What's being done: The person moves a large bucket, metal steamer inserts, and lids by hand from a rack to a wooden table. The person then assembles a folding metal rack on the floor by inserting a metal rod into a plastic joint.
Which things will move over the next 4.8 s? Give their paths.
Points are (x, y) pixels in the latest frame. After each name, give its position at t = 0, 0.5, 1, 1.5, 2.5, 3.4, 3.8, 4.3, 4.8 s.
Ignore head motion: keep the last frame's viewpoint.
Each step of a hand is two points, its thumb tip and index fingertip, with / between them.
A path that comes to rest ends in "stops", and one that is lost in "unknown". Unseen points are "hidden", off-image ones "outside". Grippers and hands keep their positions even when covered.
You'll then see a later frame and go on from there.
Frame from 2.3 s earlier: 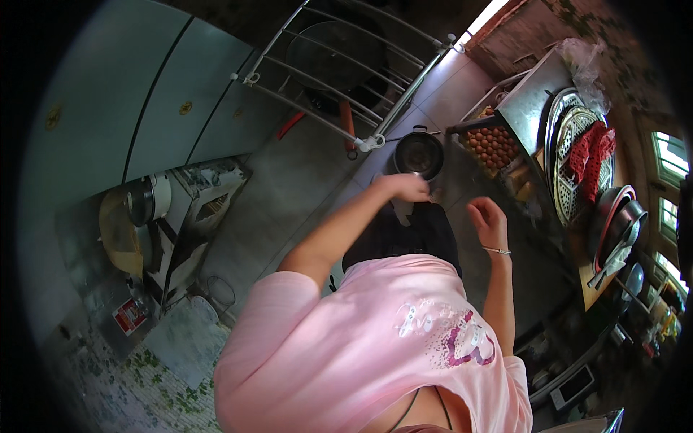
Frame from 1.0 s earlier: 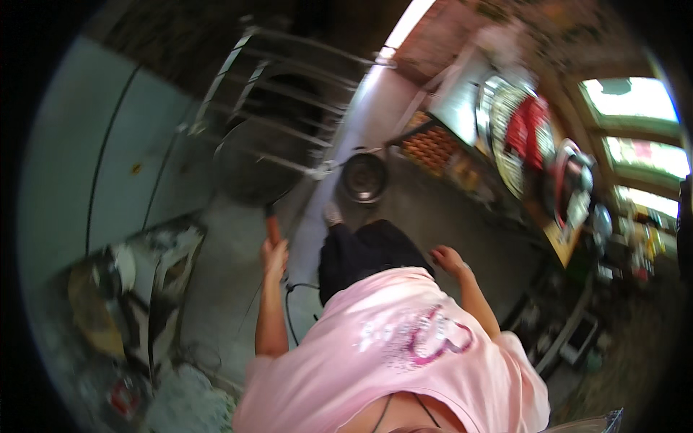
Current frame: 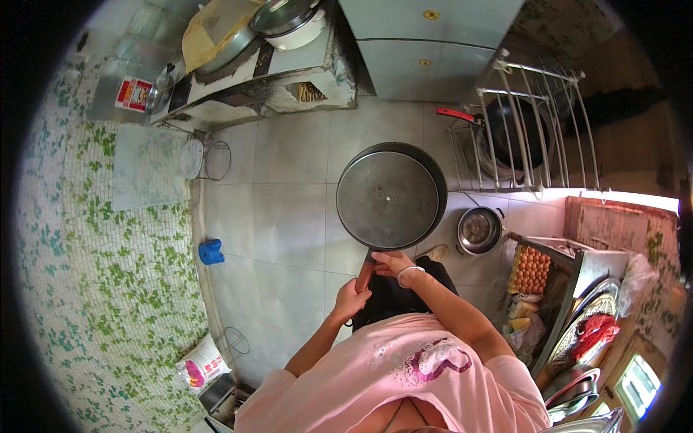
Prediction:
flat frying pan with orange-brown handle: (390, 198) (332, 158) (331, 146) (337, 152) stops
black wok with red handle: (516, 131) (516, 131) (516, 131) (516, 131) (516, 131) (516, 131) (512, 134) (469, 150) (323, 192)
tiered metal tube rack: (525, 130) (525, 130) (525, 130) (525, 130) (525, 130) (525, 130) (525, 130) (535, 169) (521, 170)
left hand: (370, 292)/(365, 291) (338, 228)/(335, 229) (346, 190)/(344, 193) (349, 193)/(347, 194) (350, 198)/(344, 194) (455, 132)/(456, 118) (464, 156)/(455, 156) (421, 189)/(412, 190) (348, 246)/(342, 251)
right hand: (374, 253)/(373, 257) (419, 251)/(420, 251) (443, 241)/(441, 243) (435, 237)/(433, 241) (430, 229)/(427, 231) (466, 193)/(469, 186) (498, 167)/(516, 165) (503, 166)/(518, 164) (525, 172)/(533, 174)

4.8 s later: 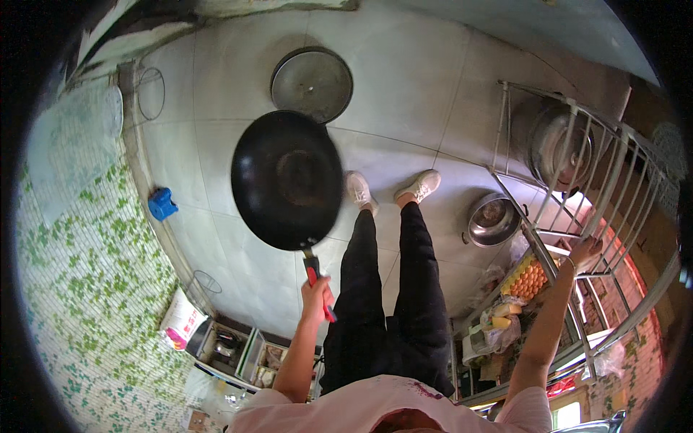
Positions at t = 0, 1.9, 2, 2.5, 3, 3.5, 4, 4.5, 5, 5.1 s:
black wok with red handle: (287, 180) (279, 154) stops
tiered metal tube rack: (585, 206) (605, 231) (606, 232) (597, 238) (601, 227) (614, 211) stops
left hand: (328, 276)/(320, 286) (387, 106)/(391, 101) (397, 102)/(401, 97) (631, 126)/(619, 107) unknown
right hand: (594, 234)/(597, 234) (580, 244)/(579, 244) (578, 245)/(578, 245) (564, 258)/(569, 258) (574, 254)/(580, 254) (589, 244)/(595, 245) stops

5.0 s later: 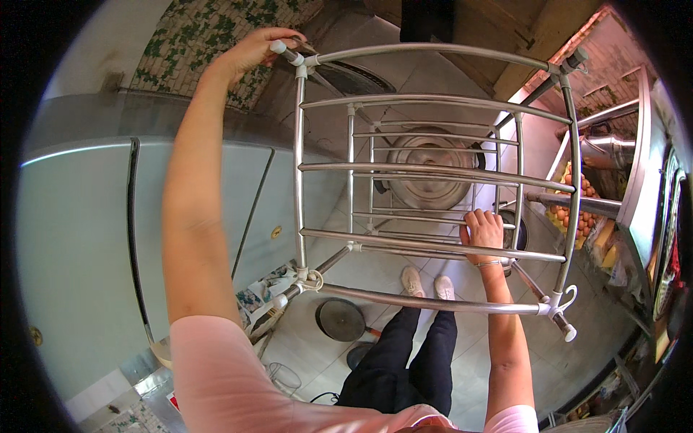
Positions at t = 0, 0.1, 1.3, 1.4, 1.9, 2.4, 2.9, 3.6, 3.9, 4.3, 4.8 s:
bunch of perforated metal steamer inserts: (341, 76) (323, 78) (384, 330) (434, 349) (561, 347) (667, 279) (678, 247) (678, 247) (678, 247) hidden hidden
tiered metal tube rack: (433, 179) (434, 177) (413, 155) stops
left hand: (295, 45)/(303, 41) (282, 56)/(289, 50) (379, 356)/(372, 357) (440, 386)/(434, 382) (527, 415)/(543, 408) (516, 404)/(531, 395) (478, 381)/(486, 366) (427, 365)/(422, 356) (421, 360)/(418, 354) (418, 352)/(419, 350) (467, 329)/(469, 326)
right hand: (468, 228)/(471, 220) (468, 228)/(471, 220) (432, 336)/(434, 328) (449, 359)/(435, 357) (549, 391)/(551, 380) (652, 328)/(653, 326) (589, 323)/(584, 318) (483, 312)/(480, 314) (458, 288)/(457, 289) (431, 249)/(431, 239) (390, 181)/(388, 164)

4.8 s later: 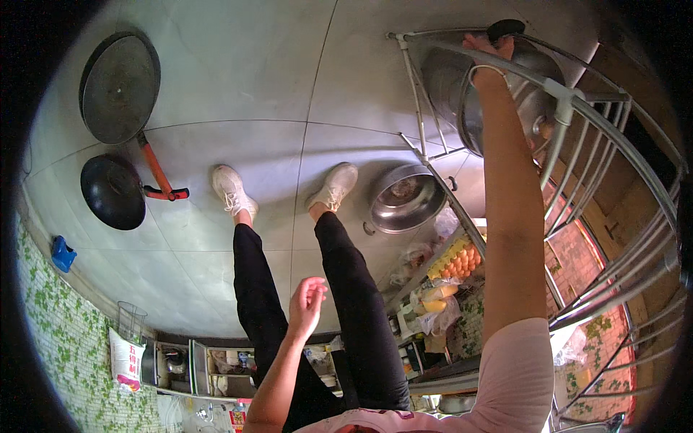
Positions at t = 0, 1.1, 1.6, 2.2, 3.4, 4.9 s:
large steel steamer pot with lid: (500, 100) (490, 108) (487, 105) (487, 105) (500, 149) (392, 167)
left hand: (319, 288)/(320, 282) (329, 149)/(329, 143) (401, 84)/(409, 80) (431, 80)/(415, 44) (456, 131)/(466, 129) (288, 157)/(287, 160)
right hand: (472, 35)/(494, 31) (426, 105)/(439, 87) (406, 191)/(403, 186) (500, 183)/(496, 173) (516, 185)/(509, 171) (422, 226)/(416, 216)

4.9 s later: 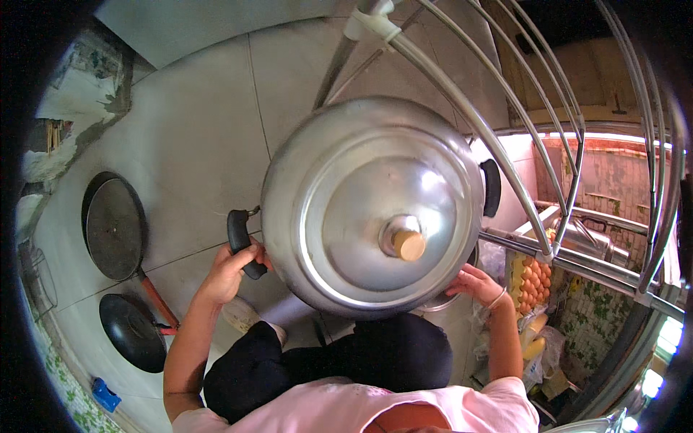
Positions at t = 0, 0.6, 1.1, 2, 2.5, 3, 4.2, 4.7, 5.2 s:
large steel steamer pot with lid: (371, 208) (326, 231) (195, 209) (177, 156) stops
tiered metal tube rack: (514, 152) (514, 152) (514, 152) (514, 152) (539, 65) (474, 43) (404, 391) outside outside
left hand: (254, 245)/(259, 252) (213, 220)/(221, 227) (111, 200)/(121, 198) (127, 408)/(136, 406) unknown
right hand: (462, 269)/(451, 264) (452, 258)/(443, 249) (312, 224)/(312, 229) (537, 345)/(528, 344) (658, 304)/(650, 275) unknown

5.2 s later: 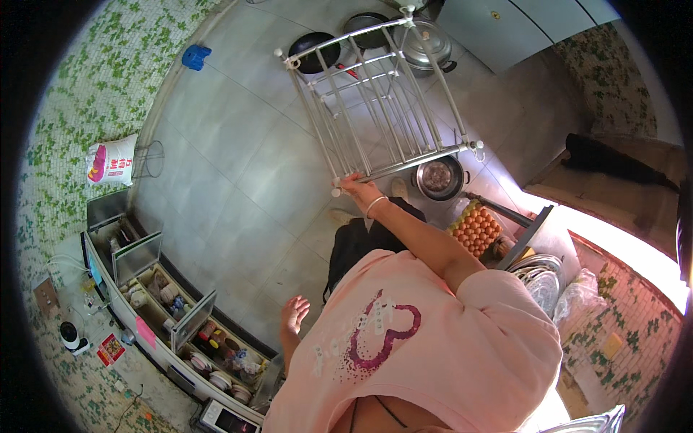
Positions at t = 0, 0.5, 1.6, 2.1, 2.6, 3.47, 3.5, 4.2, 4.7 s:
tiered metal tube rack: (374, 108) (322, 115) (175, 151) (141, 191) (140, 209) hidden hidden hidden hidden
left hand: (294, 299)/(298, 297) (237, 287)/(242, 283) (222, 322)/(225, 321) (154, 294)/(155, 291) (165, 262)/(167, 262) (240, 136)/(241, 139) (249, 128)/(250, 131) (401, 116)/(398, 118) (446, 131)/(450, 131)
right hand: (344, 183)/(349, 181) (294, 183)/(293, 179) (154, 197)/(155, 195) (138, 245)/(139, 243) (205, 233)/(211, 230) (328, 274)/(327, 273) (329, 280)/(327, 278) (413, 178)/(395, 178) (395, 160)/(393, 162)

